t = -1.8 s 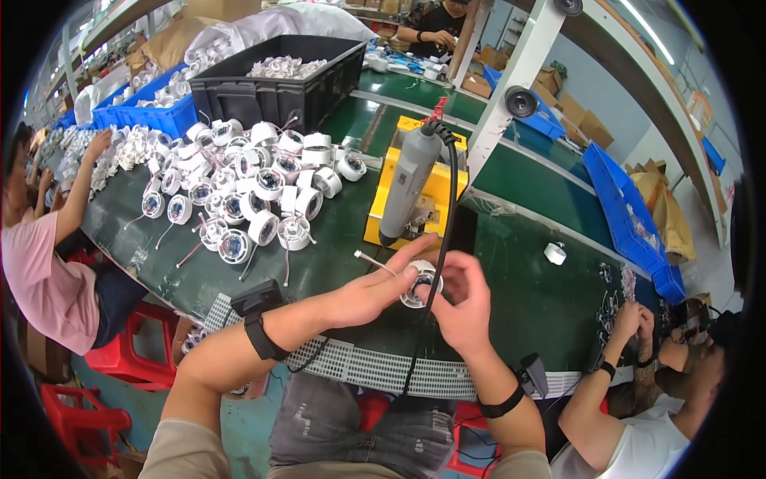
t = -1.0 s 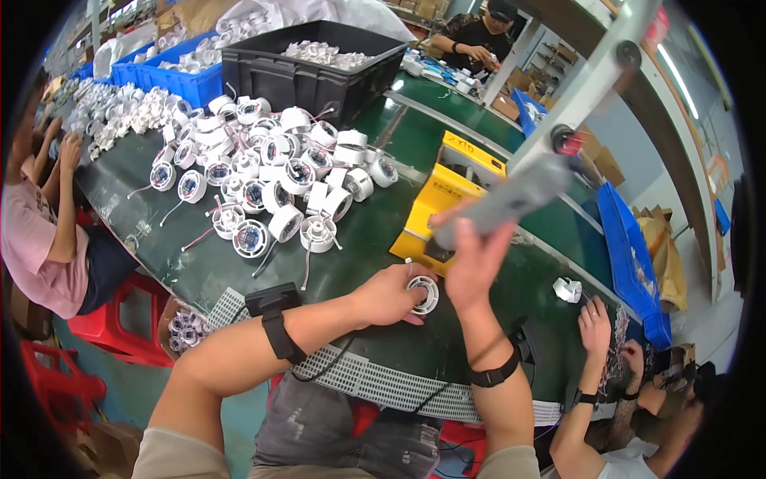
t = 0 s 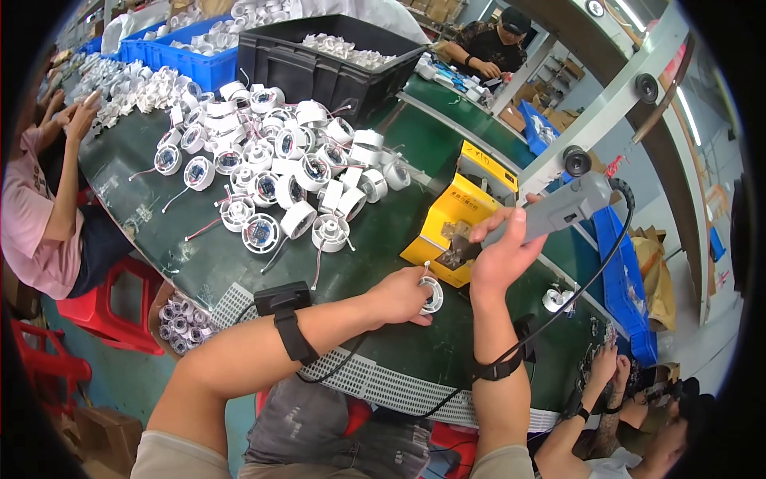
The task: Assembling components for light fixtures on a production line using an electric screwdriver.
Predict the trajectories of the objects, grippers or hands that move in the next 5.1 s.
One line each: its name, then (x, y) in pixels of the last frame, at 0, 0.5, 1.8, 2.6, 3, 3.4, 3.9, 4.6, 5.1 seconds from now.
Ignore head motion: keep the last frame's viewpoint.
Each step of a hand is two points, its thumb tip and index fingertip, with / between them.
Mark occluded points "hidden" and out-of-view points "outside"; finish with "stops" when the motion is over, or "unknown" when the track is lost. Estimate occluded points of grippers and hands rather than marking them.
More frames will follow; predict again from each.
gray electric screwdriver: (548, 213) (540, 266) (497, 227) stops
white round wired lamp housing: (427, 295) (427, 293) (331, 139) (330, 132) stops
white round wired lamp housing: (553, 299) (553, 299) (550, 297) (433, 327) (403, 340) (421, 312) (427, 308) (435, 296) (442, 308)
left hand: (433, 288)/(436, 286) (432, 287)/(437, 286) (384, 195)/(363, 150) (455, 294)/(459, 301) (447, 308)/(440, 299) (443, 287)/(445, 302) (442, 280)/(448, 291) (441, 278)/(454, 273) (447, 297)/(466, 279)
right hand: (521, 210)/(528, 194) (517, 262)/(524, 238) (540, 300)/(554, 287) (430, 354)/(453, 319) (435, 339)/(440, 326) (463, 316)/(455, 320) (449, 317)/(449, 323) (464, 313)/(482, 303) (458, 319)/(459, 307)

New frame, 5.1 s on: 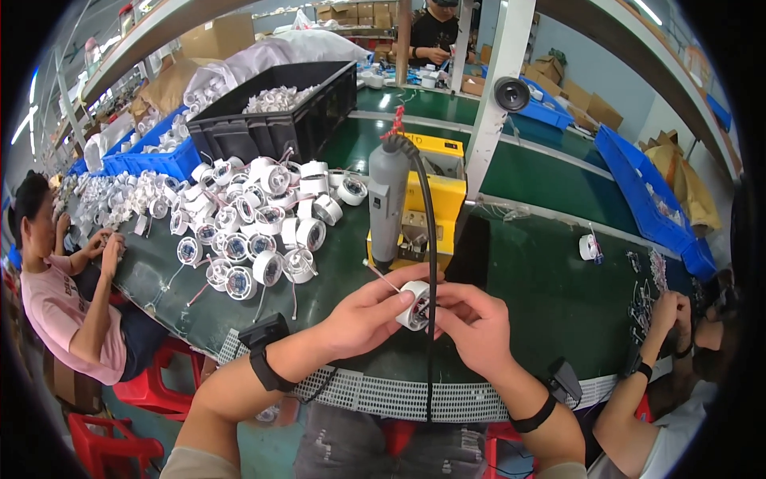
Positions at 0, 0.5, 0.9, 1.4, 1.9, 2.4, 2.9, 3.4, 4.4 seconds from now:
gray electric screwdriver: (387, 201) (387, 201) (387, 201) (462, 170) (446, 157) (450, 223) (449, 229) (452, 231) (454, 233)
left hand: (408, 293)/(434, 268) (415, 298)/(434, 257) (426, 306)/(439, 281) (415, 298)/(426, 287) (416, 298)/(427, 288) (413, 295)/(425, 286) (411, 293)/(425, 287) (410, 292)/(425, 286) (411, 312)/(429, 293)
right hand: (434, 312)/(431, 299) (429, 310)/(438, 297) (435, 303)/(437, 279) (453, 184)/(476, 148) (451, 165)/(463, 143) (460, 228)/(474, 191) (470, 230)/(470, 201) (475, 230)/(469, 202) (471, 235)/(470, 206)

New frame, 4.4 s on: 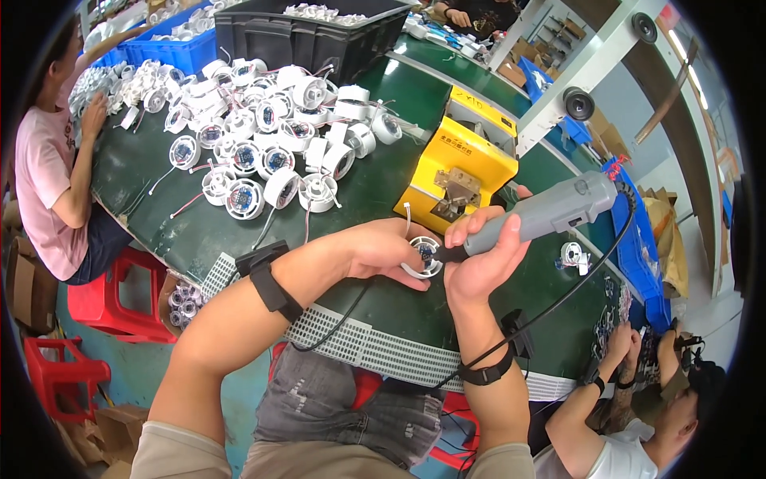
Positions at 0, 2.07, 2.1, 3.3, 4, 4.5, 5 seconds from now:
gray electric screwdriver: (541, 213) (613, 164) (603, 160) (556, 153) (554, 166) (536, 196) (520, 194)
left hand: (426, 270)/(443, 255) (426, 257)/(438, 251) (426, 256)/(437, 250) (429, 253)/(438, 248) (429, 236)/(436, 233) stops
right hand: (522, 215)/(519, 186) (606, 145)/(597, 130) (594, 146)/(585, 130) (534, 145)/(527, 132) (530, 159)/(524, 142) (515, 193)/(505, 170) (486, 196)/(482, 177)

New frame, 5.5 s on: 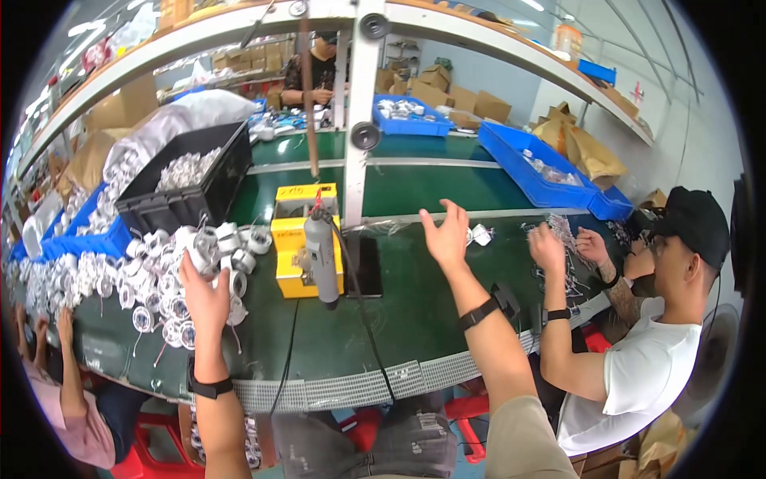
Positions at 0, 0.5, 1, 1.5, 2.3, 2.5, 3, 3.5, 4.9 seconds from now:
gray electric screwdriver: (321, 256) (321, 256) (321, 256) (321, 256) (321, 256) (321, 256) (321, 256) (321, 256) (301, 197)
white round wired lamp housing: (469, 236) (407, 272) (363, 335) (345, 327) (332, 331) (332, 334) (327, 325) (338, 327) (310, 342)
left hand: (222, 272)/(189, 250) (243, 294)/(243, 298) (344, 329)/(359, 319) (330, 337)/(344, 305) (316, 318)/(338, 311) (323, 318)/(340, 317) (317, 316)/(329, 309) (329, 326)/(343, 308) (312, 325)/(316, 316)
right hand: (423, 216)/(445, 203) (406, 281)/(407, 262) (354, 357)/(355, 310) (366, 328)/(360, 324) (355, 336)/(360, 342) (349, 342)/(354, 342) (367, 321)/(364, 312) (349, 329)/(346, 320) (291, 279)/(301, 246)

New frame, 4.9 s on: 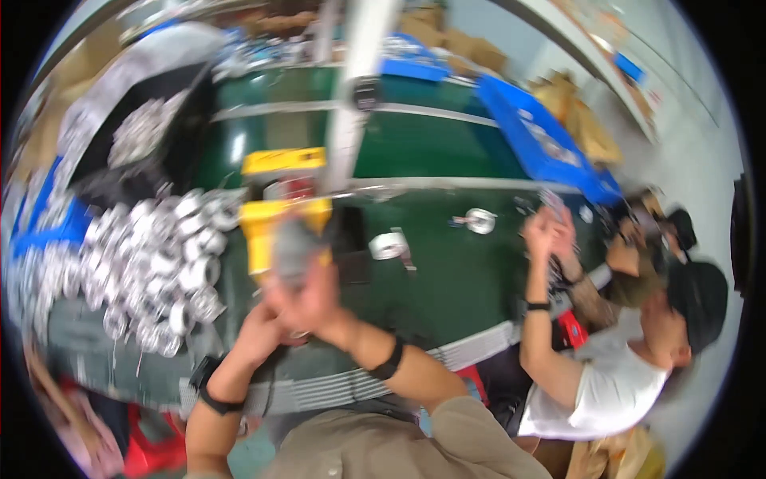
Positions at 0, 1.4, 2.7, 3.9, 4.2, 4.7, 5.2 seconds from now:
gray electric screwdriver: (293, 249) (318, 257) (311, 271) (298, 271) (271, 257) stops
white round wired lamp housing: (296, 332) (309, 306) (307, 308) (264, 295) (201, 273) hidden hidden
white round wired lamp housing: (388, 245) (388, 245) (388, 245) (388, 245) (396, 237) (299, 325) (286, 319)
left hand: (297, 313)/(300, 298) (304, 301)/(314, 294) (309, 311)/(319, 294) (259, 298)/(254, 278) (206, 273)/(170, 248) (289, 321)/(292, 304) (277, 321)/(287, 290)
right hand: (274, 278)/(285, 237) (313, 262)/(327, 221) (313, 272)/(323, 232) (309, 282)/(320, 240) (381, 237)/(406, 222) (297, 343)/(298, 300) (304, 333)/(292, 293)

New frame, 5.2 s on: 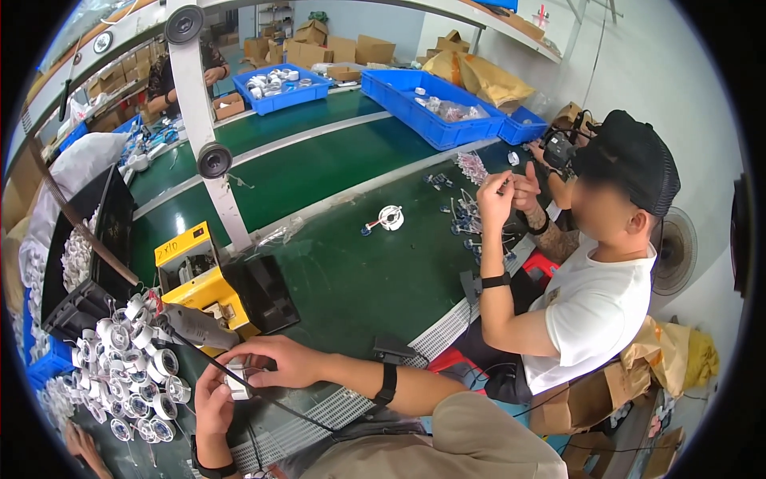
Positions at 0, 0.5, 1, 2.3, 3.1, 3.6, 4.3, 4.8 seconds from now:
gray electric screwdriver: (194, 326) (194, 326) (194, 326) (194, 326) (194, 326) (194, 326) (208, 275) (215, 297)
white round wired lamp housing: (237, 381) (238, 383) (241, 381) (239, 381) (246, 376) (258, 374) (262, 363) (258, 361)
left hand: (227, 386)/(231, 355) (219, 383)/(234, 360) (226, 363)/(254, 362) (222, 385)/(227, 363) (245, 381)/(242, 342) (261, 370)/(259, 351) (261, 363)/(261, 346) (257, 361)/(257, 346)
right hand: (255, 388)/(231, 357) (256, 370)/(252, 365) (269, 374)/(272, 370) (250, 381)/(243, 371) (259, 366)/(253, 350) (230, 354)/(222, 313) (205, 282)/(208, 247) (215, 305)/(215, 272)

